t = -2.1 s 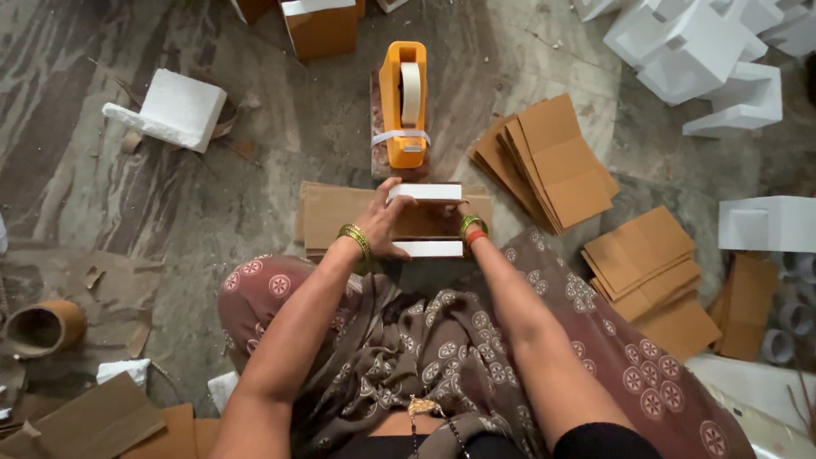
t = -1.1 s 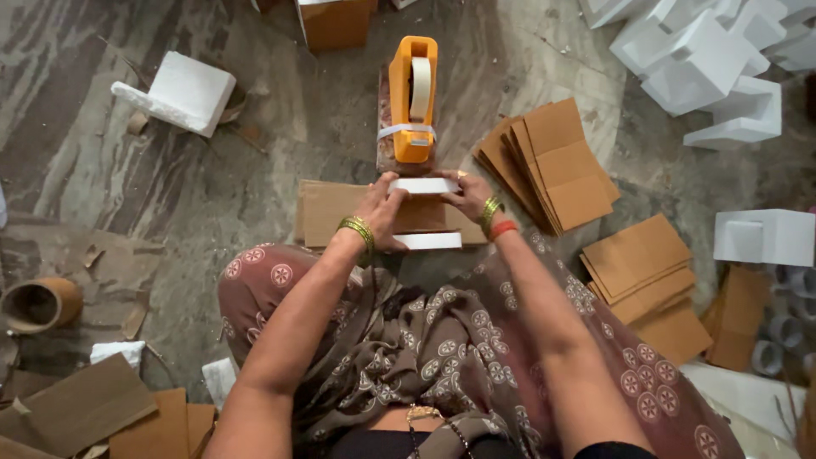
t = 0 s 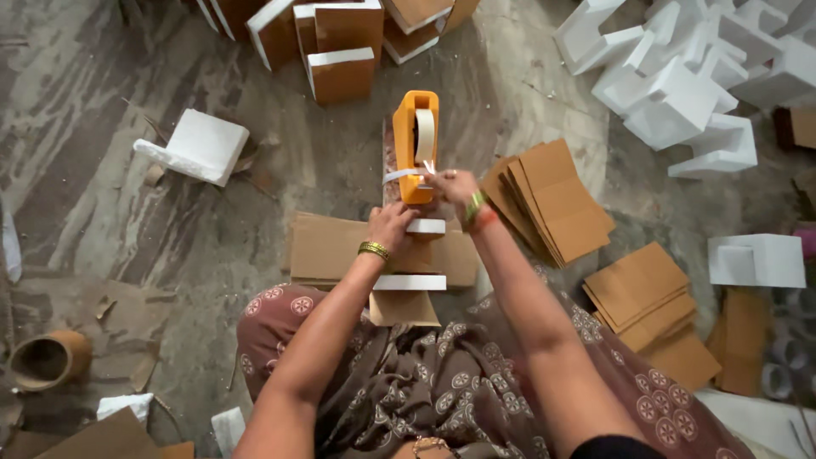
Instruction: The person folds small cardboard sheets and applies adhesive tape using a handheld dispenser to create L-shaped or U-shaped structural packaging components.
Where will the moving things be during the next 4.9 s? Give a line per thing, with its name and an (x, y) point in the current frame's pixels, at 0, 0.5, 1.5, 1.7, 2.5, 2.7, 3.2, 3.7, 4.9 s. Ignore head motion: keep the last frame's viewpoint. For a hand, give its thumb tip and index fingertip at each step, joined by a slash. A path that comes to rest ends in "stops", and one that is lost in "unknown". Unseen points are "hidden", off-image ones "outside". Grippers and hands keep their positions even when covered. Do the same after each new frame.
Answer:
U-shaped foam piece covered with brown cardboard: (411, 255) (415, 252) (418, 259) (418, 255) (435, 261) (434, 256) (433, 261) (433, 259) (443, 269)
right hand: (429, 176)/(432, 184) (433, 255)/(430, 256) (424, 197)/(424, 201) (421, 197)/(422, 203) (430, 170)/(434, 175) (442, 223)/(439, 226) (424, 253)/(427, 249) (447, 211)/(452, 216) (462, 249)/(459, 227)

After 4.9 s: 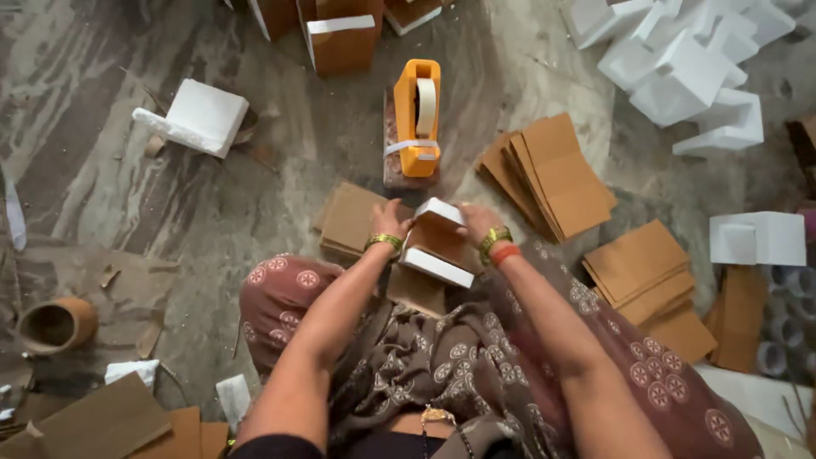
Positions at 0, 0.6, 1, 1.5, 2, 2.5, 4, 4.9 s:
U-shaped foam piece covered with brown cardboard: (437, 245) (439, 225) (418, 228) (413, 230) (409, 231) (412, 234) (430, 238) (433, 232)
left hand: (408, 222)/(406, 201) (415, 222)/(408, 185) (400, 200)/(416, 186) (404, 206)/(416, 189) (402, 206)/(417, 190) (400, 208)/(417, 193) (412, 219)/(421, 198) (418, 210)/(420, 191)
right hand: (456, 224)/(453, 202) (456, 226)/(473, 242) (431, 205)/(429, 186) (420, 141)/(425, 148) (441, 234)/(440, 235) (434, 216)/(441, 206) (418, 140)/(426, 150) (424, 226)/(428, 221)

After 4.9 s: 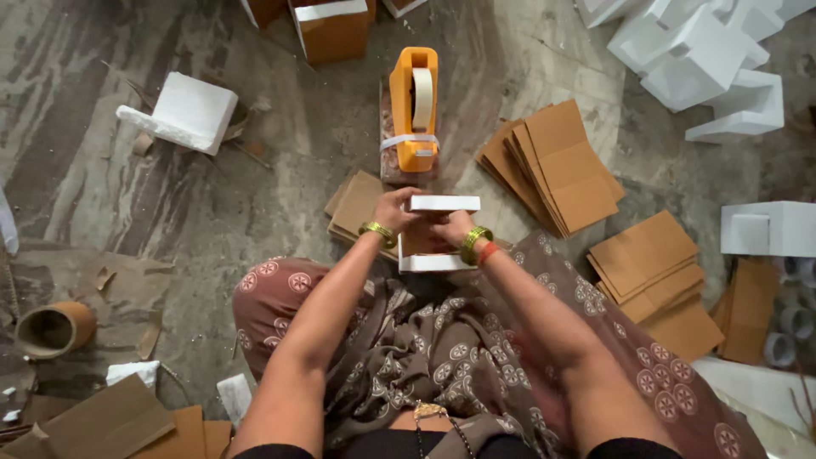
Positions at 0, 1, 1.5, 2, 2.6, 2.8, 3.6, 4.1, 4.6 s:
left hand: (423, 213)/(425, 193) (404, 221)/(420, 202) (427, 219)/(417, 222) (416, 213)/(417, 197) (423, 207)/(424, 189) (422, 209)/(424, 193) (418, 213)/(416, 197) (429, 208)/(426, 193) (424, 210)/(424, 191)
right hand: (430, 228)/(434, 222) (423, 197)/(408, 187) (482, 225)/(481, 196) (432, 138)/(439, 143) (444, 227)/(444, 230) (438, 237)/(448, 222) (425, 245)/(425, 246) (435, 176)/(424, 166) (429, 161)/(427, 168)

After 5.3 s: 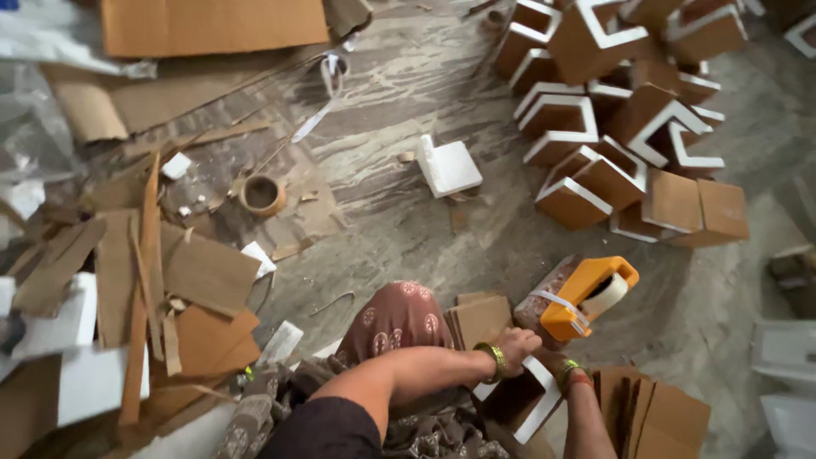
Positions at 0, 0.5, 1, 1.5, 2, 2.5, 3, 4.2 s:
white U-shaped foam piece: (785, 351) (785, 351) (785, 351) (785, 351) (785, 351) (805, 360) (613, 456) (529, 425)
stack of dull brown cardboard strips: (479, 321) (479, 321) (479, 321) (479, 321) (479, 321) (479, 321) (479, 321) (476, 375)
left hand: (524, 357)/(535, 347) (528, 362)/(537, 346) (538, 345)/(536, 332) (498, 297)/(499, 279) (484, 290)/(468, 243) (493, 288)/(474, 240) (471, 299)/(466, 274) (480, 349)/(485, 315)
right hand: (535, 336)/(540, 337) (538, 386)/(548, 362) (553, 399)/(554, 388) outside (777, 353)/outside outside outside outside

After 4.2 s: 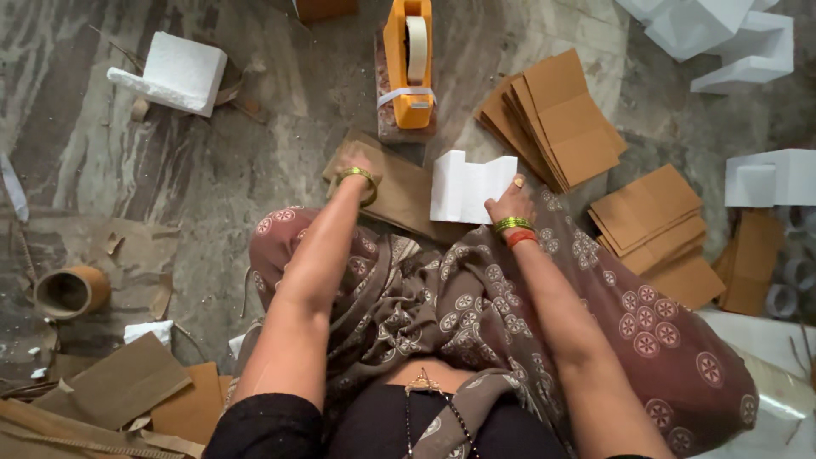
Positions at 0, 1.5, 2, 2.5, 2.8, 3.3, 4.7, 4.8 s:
white U-shaped foam piece: (472, 187) (426, 184) (424, 190) (424, 185) (427, 182) (427, 173) (428, 189) (433, 192)
long dull brown cardboard strip: (402, 187) (432, 187) (469, 190) (469, 179) (427, 188) (417, 214) (416, 235) (418, 238)
stack of dull brown cardboard strips: (399, 198) (346, 177) stops
left hand: (383, 177)/(364, 147) (406, 166)/(400, 180) (410, 188)/(401, 179) (411, 183)/(401, 169) (414, 184)/(401, 179) (399, 182)/(405, 151) (398, 237)/(422, 178) (401, 239)/(426, 180)
right hand: (489, 200)/(521, 174) (442, 191)/(464, 159) (483, 193)/(494, 190) (474, 172)/(488, 178) (444, 193)/(469, 169) (424, 170)/(418, 141) (478, 114)/(480, 64) (474, 113)/(477, 62)

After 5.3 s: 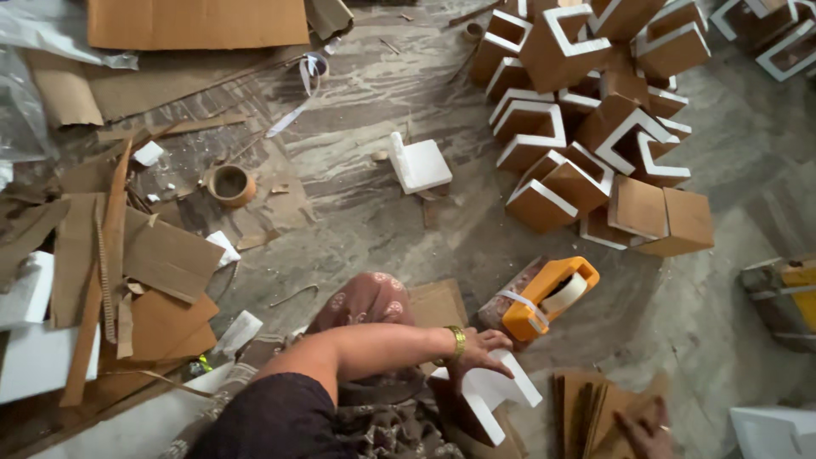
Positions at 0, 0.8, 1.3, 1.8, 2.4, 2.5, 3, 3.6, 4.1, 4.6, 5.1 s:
white U-shaped foam piece: (495, 393) (501, 375) (506, 369) (495, 370) (500, 365) (499, 367) (501, 363) (518, 386) (512, 386) (526, 385) (524, 382)
creased orange-brown cardboard sheet: (637, 418) (531, 418) (567, 392) (549, 382) (547, 386) (546, 386) (546, 386) (534, 388) (528, 386) (546, 384) (545, 381)
left hand: (453, 395)/(512, 379) (484, 398)/(534, 349) (491, 399)/(543, 345) (484, 395)/(531, 361) (489, 394)/(537, 367) (493, 393)/(537, 364) (492, 390)/(516, 379) (484, 393)/(526, 367) (481, 391)/(536, 363) (484, 391)/(519, 363) (485, 391)/(525, 360)
right hand: (584, 391)/(627, 366) (540, 410)/(547, 407) (568, 380)/(582, 393) (536, 401)/(543, 399) (530, 395)/(538, 394) (528, 393)/(536, 391) (537, 394)/(532, 395) (518, 395)/(517, 393) (513, 402)/(516, 404) (562, 406)/(566, 409) (501, 406)/(504, 382)

